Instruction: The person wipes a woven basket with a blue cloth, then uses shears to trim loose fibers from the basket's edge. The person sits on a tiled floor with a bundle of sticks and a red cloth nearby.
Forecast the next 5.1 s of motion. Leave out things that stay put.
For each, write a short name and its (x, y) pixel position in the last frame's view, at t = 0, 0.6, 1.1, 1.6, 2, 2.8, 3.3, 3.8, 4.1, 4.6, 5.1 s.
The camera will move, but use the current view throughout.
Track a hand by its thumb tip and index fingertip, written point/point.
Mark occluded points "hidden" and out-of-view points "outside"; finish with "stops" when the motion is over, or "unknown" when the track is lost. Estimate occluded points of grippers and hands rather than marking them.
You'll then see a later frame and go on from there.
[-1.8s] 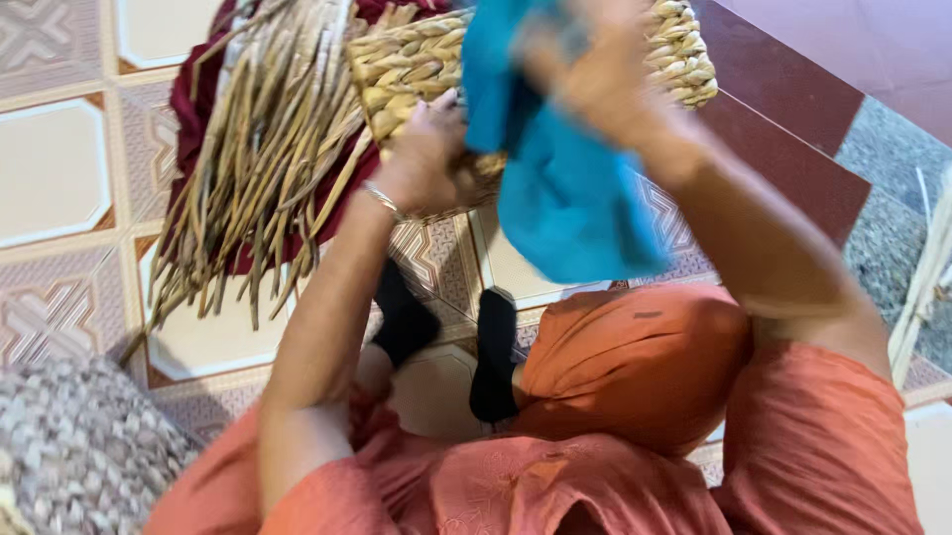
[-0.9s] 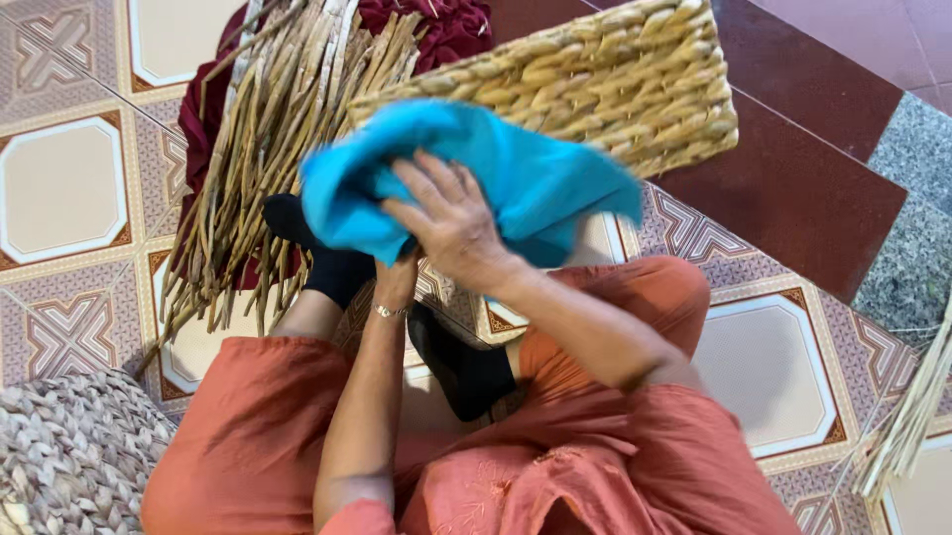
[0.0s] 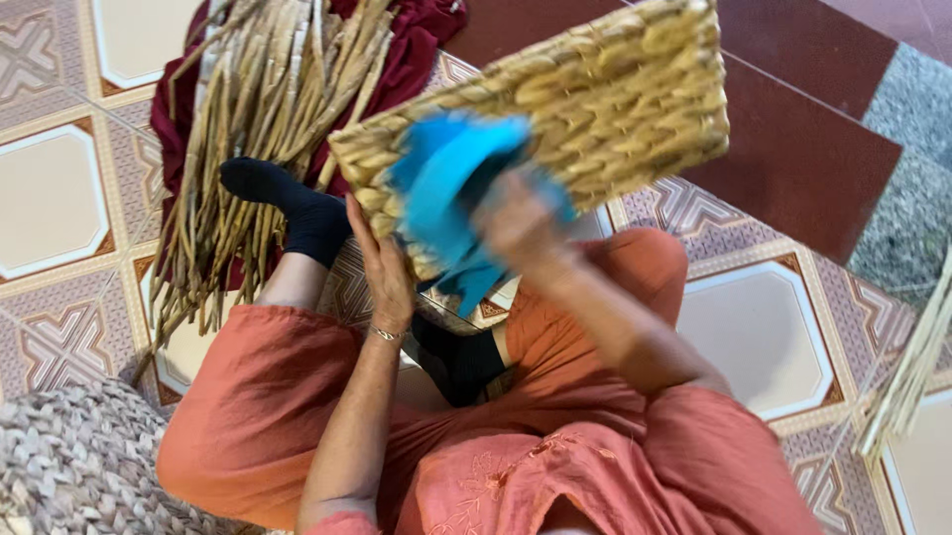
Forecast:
rectangular golden woven basket: (558, 126) (523, 143) (604, 128) (530, 149) (567, 137) (595, 133) (515, 176) (553, 149) (569, 152) (559, 165) (578, 151)
blue cloth: (458, 193) (748, 35) (496, 135) (692, 85) (437, 192) (463, 170) (710, 127) (756, 145) (628, 194) (687, 191) (497, 253)
left hand: (387, 252)/(346, 204) (384, 224)/(344, 191) (396, 221)/(358, 194) (403, 222)/(365, 188) (411, 224)/(400, 206) (408, 239)/(389, 211) (388, 238)/(328, 205) (487, 275)/(411, 221) (454, 247)/(423, 220) (453, 239)/(425, 211) (450, 240)/(421, 211)
right hand: (495, 212)/(503, 203) (735, 104)/(747, 68) (476, 194)/(490, 155) (665, 89)/(677, 87) (494, 198)/(478, 181) (500, 178)/(487, 156) (732, 100)/(731, 83) (773, 159)/(794, 130) (620, 200)/(633, 196) (702, 185)/(694, 161) (497, 271)/(484, 258)

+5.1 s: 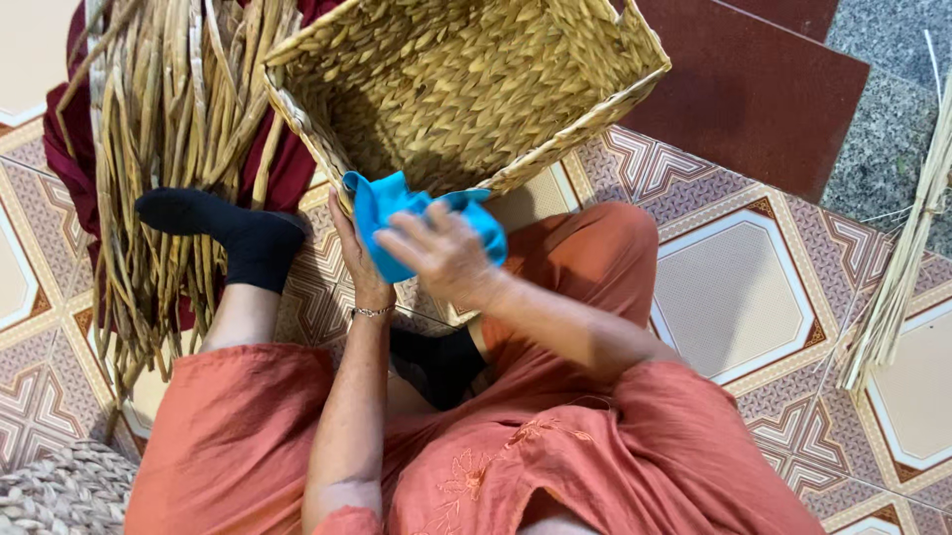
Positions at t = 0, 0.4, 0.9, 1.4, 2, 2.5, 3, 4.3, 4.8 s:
rectangular golden woven basket: (464, 82) (453, 94) (447, 97) (409, 95) (428, 95) (418, 55) (418, 55) (441, 58) (483, 69)
blue cloth: (409, 215) (624, 96) (389, 240) (306, 187) (367, 219) (388, 125) (360, 101) outside outside
left hand: (367, 211)/(329, 187) (353, 201)/(342, 174) (300, 231)/(335, 185) (324, 259)/(364, 222) (312, 240)/(329, 211) (406, 187)/(268, 84) (355, 142)/(355, 125) (370, 183)/(325, 137) (378, 188)/(341, 142)
right hand: (416, 234)/(395, 224) (638, 88)/(653, 46) (432, 247)/(377, 226) (298, 168)/(248, 164) (380, 197)/(325, 186) (417, 41)/(394, 39) (382, 182)/(375, 31) outside outside

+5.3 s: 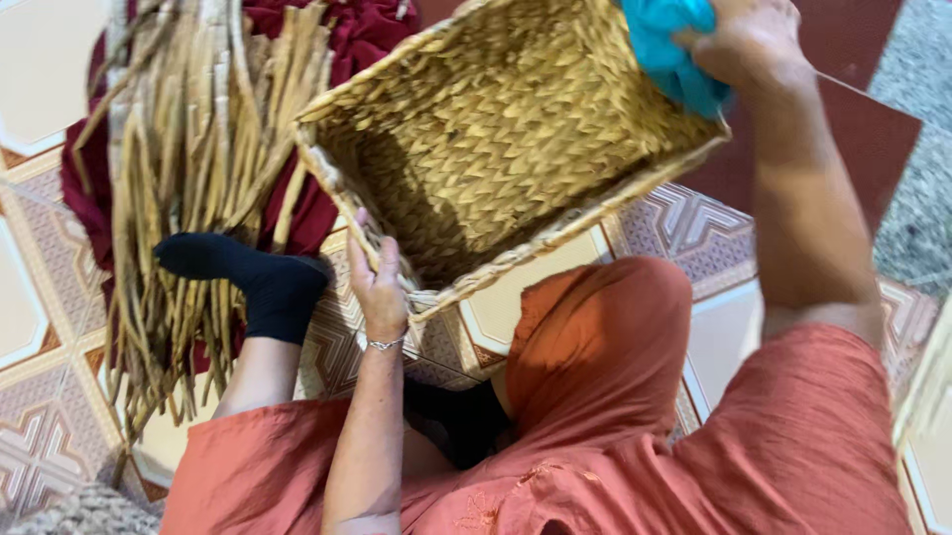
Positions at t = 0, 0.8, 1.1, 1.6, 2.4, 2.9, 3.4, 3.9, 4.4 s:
rectangular golden woven basket: (506, 149) (478, 137) (495, 120) (507, 135) (429, 169) (374, 197) (445, 157) (454, 141) (439, 161)
blue cloth: (669, 48) (637, 46) (703, 46) (811, 90) (433, 122) (577, 42) (317, 160) (364, 132) (615, 85)
left hand: (390, 241)/(361, 213) (346, 202)/(316, 183) (361, 203)/(327, 163) (393, 293)/(301, 230) (313, 214)/(272, 180) (313, 236)/(271, 202) (356, 236)/(304, 203) (325, 229)/(299, 202) (319, 219)/(281, 189)
right hand: (681, 38)/(699, 0) (635, 55)/(646, 19) (701, 58)/(721, 31) (821, 101)/(862, 84) (421, 146)/(431, 134) (585, 36)/(603, 18) (369, 173)/(342, 172) (377, 167)/(381, 150) (623, 63)/(643, 45)

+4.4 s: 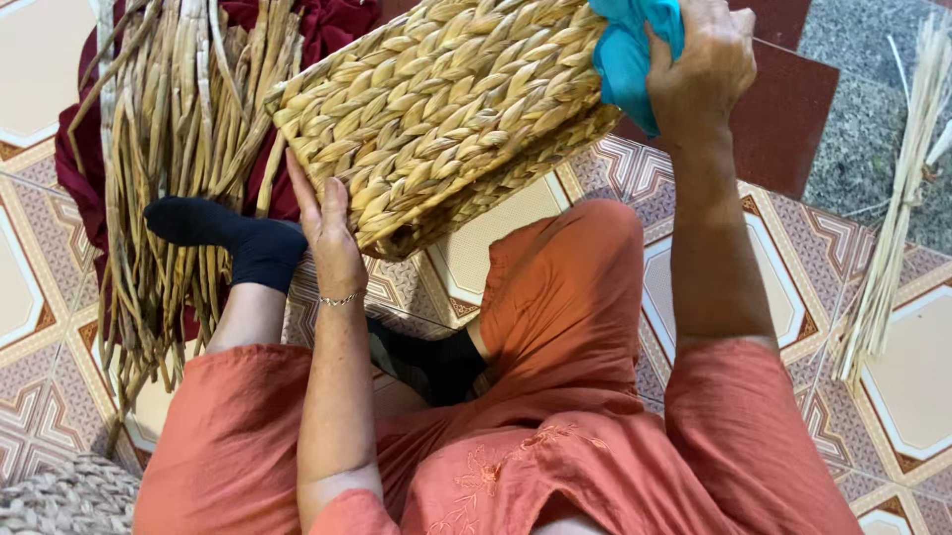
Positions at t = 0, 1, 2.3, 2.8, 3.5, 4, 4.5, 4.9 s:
rectangular golden woven basket: (469, 111) (464, 112) (464, 111) (469, 78) (529, 110) (537, 119) (534, 130) (514, 146)
blue cloth: (632, 52) (633, 71) (618, 61) (513, 37) (763, 25) (784, 67) (433, 228) (651, 53)
left hand: (327, 180)/(286, 149) (343, 160)/(306, 128) (337, 148)/(302, 117) (342, 169)/(298, 138) (422, 222)/(351, 172) (447, 257)/(381, 223) (429, 250)/(394, 222) (426, 257)/(380, 231)
right hand: (642, 30)/(662, 12) (626, 77)/(679, 27) (581, 40)/(602, 24) (583, 31)/(591, 17) (762, 9)/outside (784, 58)/(803, 51) (459, 236)/(454, 229) (652, 48)/(663, 47)

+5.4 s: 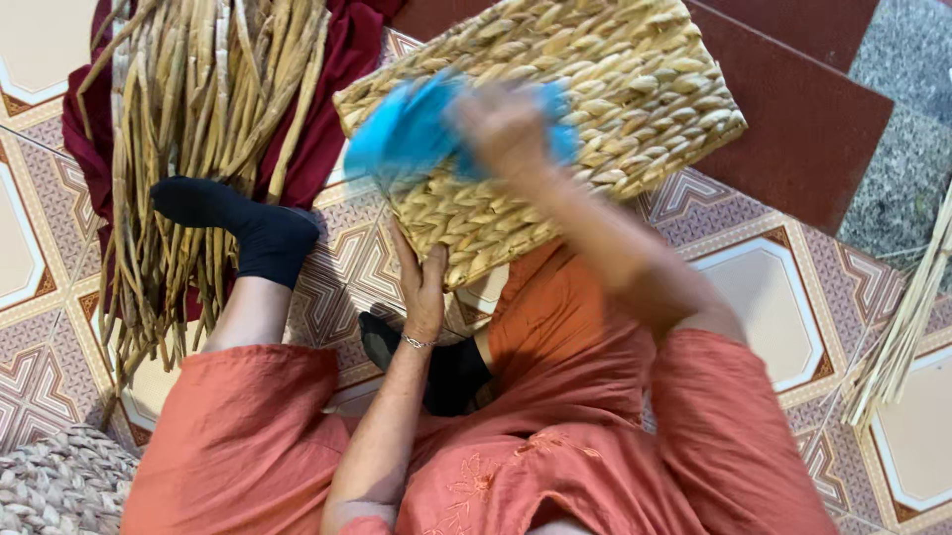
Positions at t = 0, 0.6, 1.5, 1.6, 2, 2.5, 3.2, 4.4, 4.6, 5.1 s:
rectangular golden woven basket: (558, 126) (552, 128) (537, 143) (540, 150) (517, 179) (548, 211) (548, 211) (553, 174) (557, 164) (545, 151)
blue cloth: (431, 126) (398, 112) (430, 258) (467, 242) (579, 128) (508, 233) (512, 228) (529, 216) (503, 245) (777, 125)
left hand: (438, 251)/(393, 224) (452, 257)/(409, 224) (412, 264)/(423, 238) (420, 265)/(419, 233) (410, 252)/(390, 226) (477, 254)/(448, 201) (439, 280)/(483, 231) (416, 244)/(381, 215) (421, 241)/(385, 209) (425, 229)/(380, 188)
right hand: (471, 115)/(466, 108) (439, 142)/(419, 127) (447, 287)/(424, 269) (515, 250)/(496, 238) (584, 186)/(596, 159) (527, 259)/(529, 211) (484, 272)/(563, 164) (568, 233)/(557, 207) (536, 261)/(520, 242) (761, 132)/(790, 102)

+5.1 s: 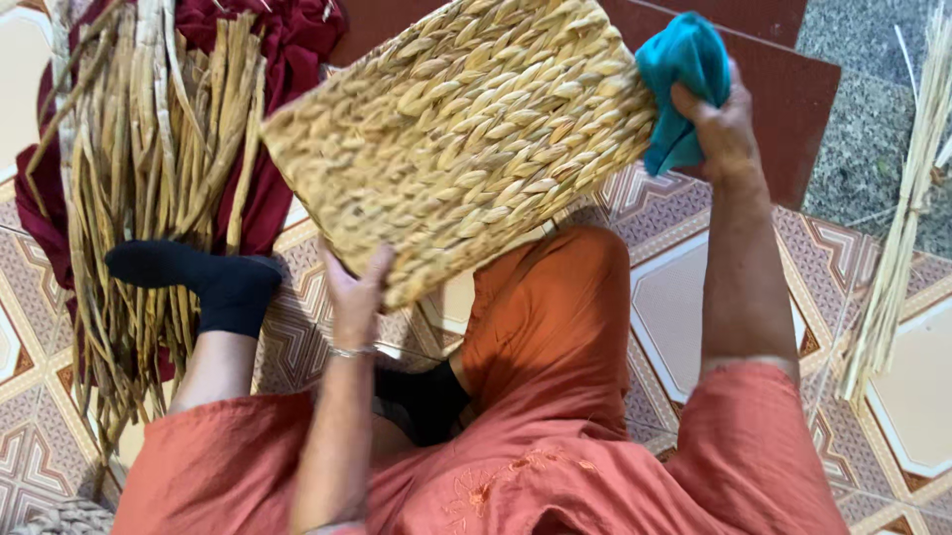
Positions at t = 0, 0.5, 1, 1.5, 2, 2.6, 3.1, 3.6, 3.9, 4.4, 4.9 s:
rectangular golden woven basket: (461, 141) (377, 105) (355, 78) (382, 85) (474, 62) (524, 19) outside outside outside (466, 56) (509, 0)
blue cloth: (684, 82) (521, 223) (538, 17) (535, 115) (643, 4) outside (514, 82) (468, 135) outside (655, 66) (662, 63)
left hand: (382, 241)/(333, 212) (316, 89)/(260, 45) (377, 123)/(334, 66) (382, 149)/(345, 112) (554, 223)/(474, 188) (500, 172)/(384, 156) (457, 151)/(375, 124) (402, 114)/(324, 86) (450, 171)/(388, 127) (502, 171)/(474, 128) (595, 47)/(593, 31)
right hand: (672, 90)/(691, 59) (538, 260)/(540, 202) (553, 54)/outside (549, 130)/(554, 94) outside outside (543, 102)/(561, 66) (507, 172)/(519, 121) (628, 27)/outside (662, 68)/(631, 47) (668, 67)/(640, 46)

